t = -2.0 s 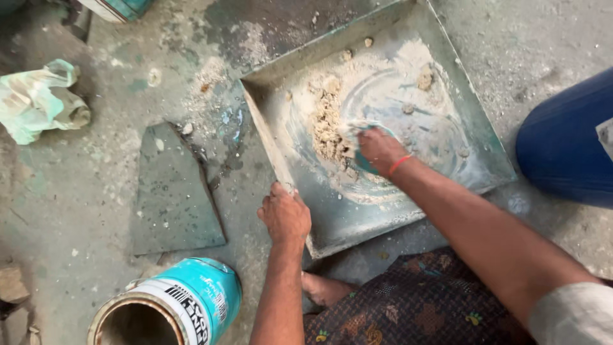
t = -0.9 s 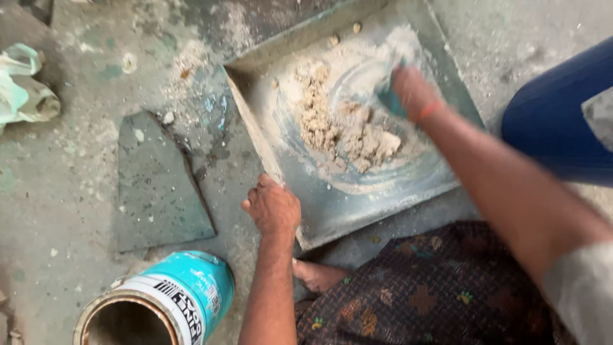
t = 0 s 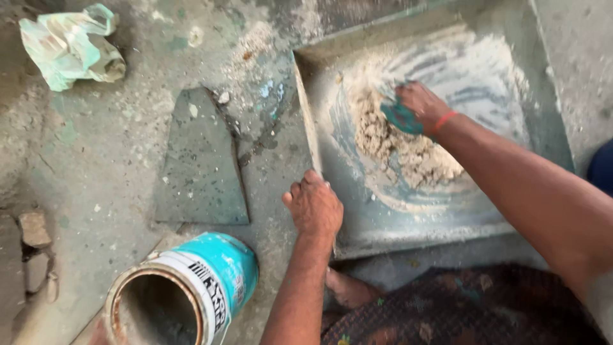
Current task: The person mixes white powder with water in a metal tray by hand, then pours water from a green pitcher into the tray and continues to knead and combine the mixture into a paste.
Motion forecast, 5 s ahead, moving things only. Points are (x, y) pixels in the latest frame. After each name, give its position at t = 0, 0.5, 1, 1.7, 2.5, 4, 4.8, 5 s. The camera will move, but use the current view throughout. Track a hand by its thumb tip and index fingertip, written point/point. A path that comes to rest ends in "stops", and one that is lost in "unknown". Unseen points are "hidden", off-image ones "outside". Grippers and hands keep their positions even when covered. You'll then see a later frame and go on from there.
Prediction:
beige powder paste mixture: (404, 142) (399, 158) (395, 146) (434, 139) (437, 144) (430, 141) (418, 147) (414, 138)
right hand: (392, 97)/(404, 101) (373, 132)/(381, 129) (461, 178)/(434, 177) (380, 170)/(371, 162) (357, 144)/(347, 137) (414, 191)/(405, 186) (409, 95)/(417, 95) (414, 97)/(422, 98)

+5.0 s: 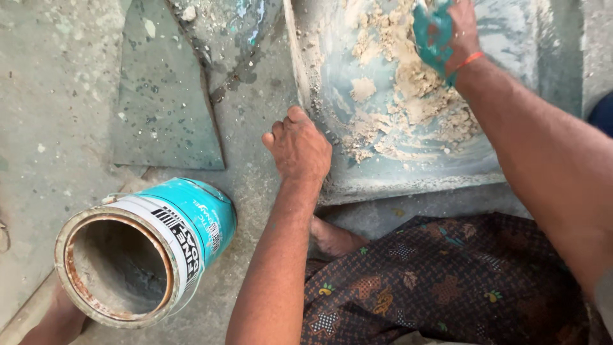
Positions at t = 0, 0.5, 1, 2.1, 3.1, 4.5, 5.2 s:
beige powder paste mixture: (412, 81) (406, 91) (411, 70) (434, 82) (427, 52) (409, 80) (419, 76)
right hand: (418, 32)/(427, 33) (415, 67)/(420, 57) (450, 11)/(430, 23) (517, 48)/(504, 56) (424, 108)/(419, 90) (434, 81)/(437, 62) (464, 65)/(469, 34)

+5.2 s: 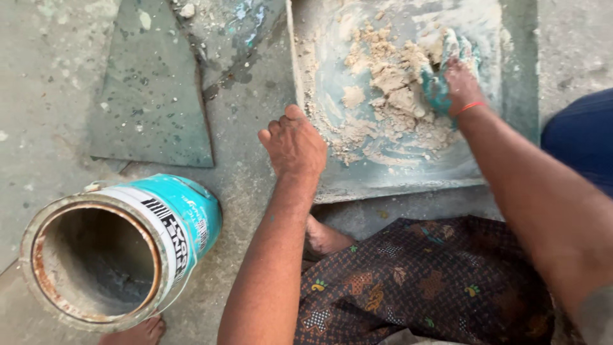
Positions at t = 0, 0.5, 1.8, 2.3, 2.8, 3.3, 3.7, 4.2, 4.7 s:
beige powder paste mixture: (400, 91) (372, 100) (400, 91) (398, 84) (395, 74) (391, 77) (374, 92) (392, 88) (381, 91)
right hand: (440, 85)/(444, 57) (396, 108)/(390, 94) (457, 140)/(448, 129) (455, 82)/(462, 68) (427, 142)/(428, 126) (462, 46)/(458, 44) (367, 38)/(370, 26) (368, 134)/(361, 108) (390, 99)/(384, 66)

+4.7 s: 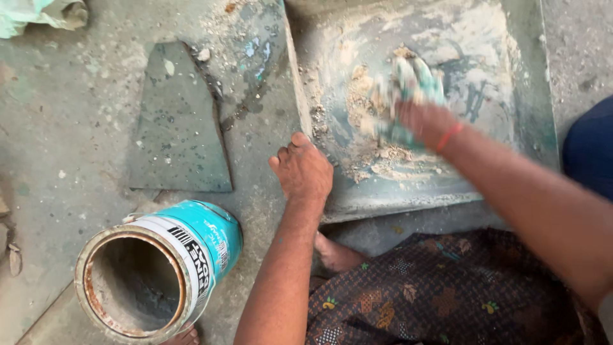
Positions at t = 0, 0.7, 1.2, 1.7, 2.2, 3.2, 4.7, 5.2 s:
beige powder paste mixture: (385, 105) (387, 105) (390, 122) (392, 127) (399, 123) (390, 117) (395, 125) (418, 116)
right hand: (396, 113)/(386, 82) (396, 65)/(401, 42) (407, 108)/(401, 92) (438, 138)/(433, 130) (411, 81)/(401, 64) (431, 107)/(408, 106) (393, 93)/(381, 82) (424, 150)/(405, 142)

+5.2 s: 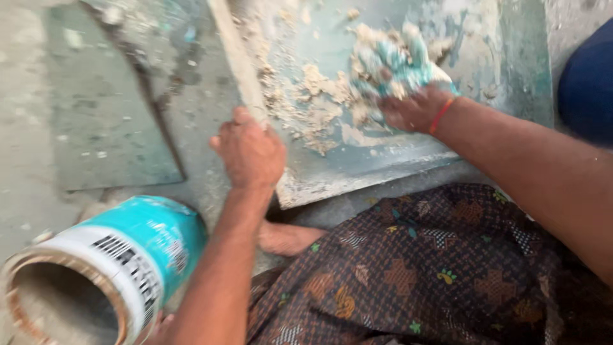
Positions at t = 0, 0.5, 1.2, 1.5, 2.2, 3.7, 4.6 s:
beige powder paste mixture: (388, 72) (383, 69) (377, 66) (387, 85) (383, 79) (399, 64) (399, 64)
left hand: (272, 128)/(246, 114) (273, 130)/(252, 117) (276, 127)/(254, 118) (275, 130)/(252, 120) (274, 130)/(251, 121) (271, 133)/(258, 123) (278, 128)/(257, 117)

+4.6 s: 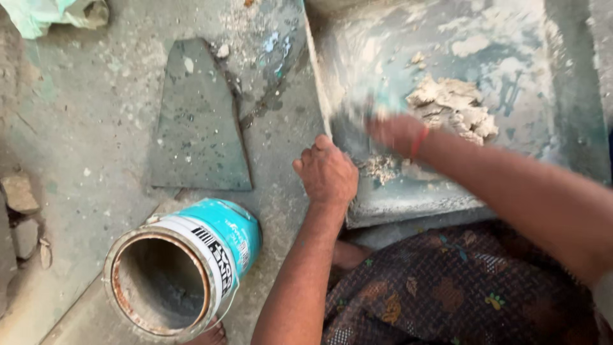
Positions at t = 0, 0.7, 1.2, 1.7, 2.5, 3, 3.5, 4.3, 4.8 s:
beige powder paste mixture: (452, 110) (432, 124) (424, 110) (426, 122) (416, 127) (432, 122) (448, 117) (415, 132) (425, 124)
right hand: (385, 131)/(363, 124) (501, 111)/(468, 111) (400, 134)/(389, 109) (425, 60)/(427, 53) (440, 114)/(424, 100) unknown

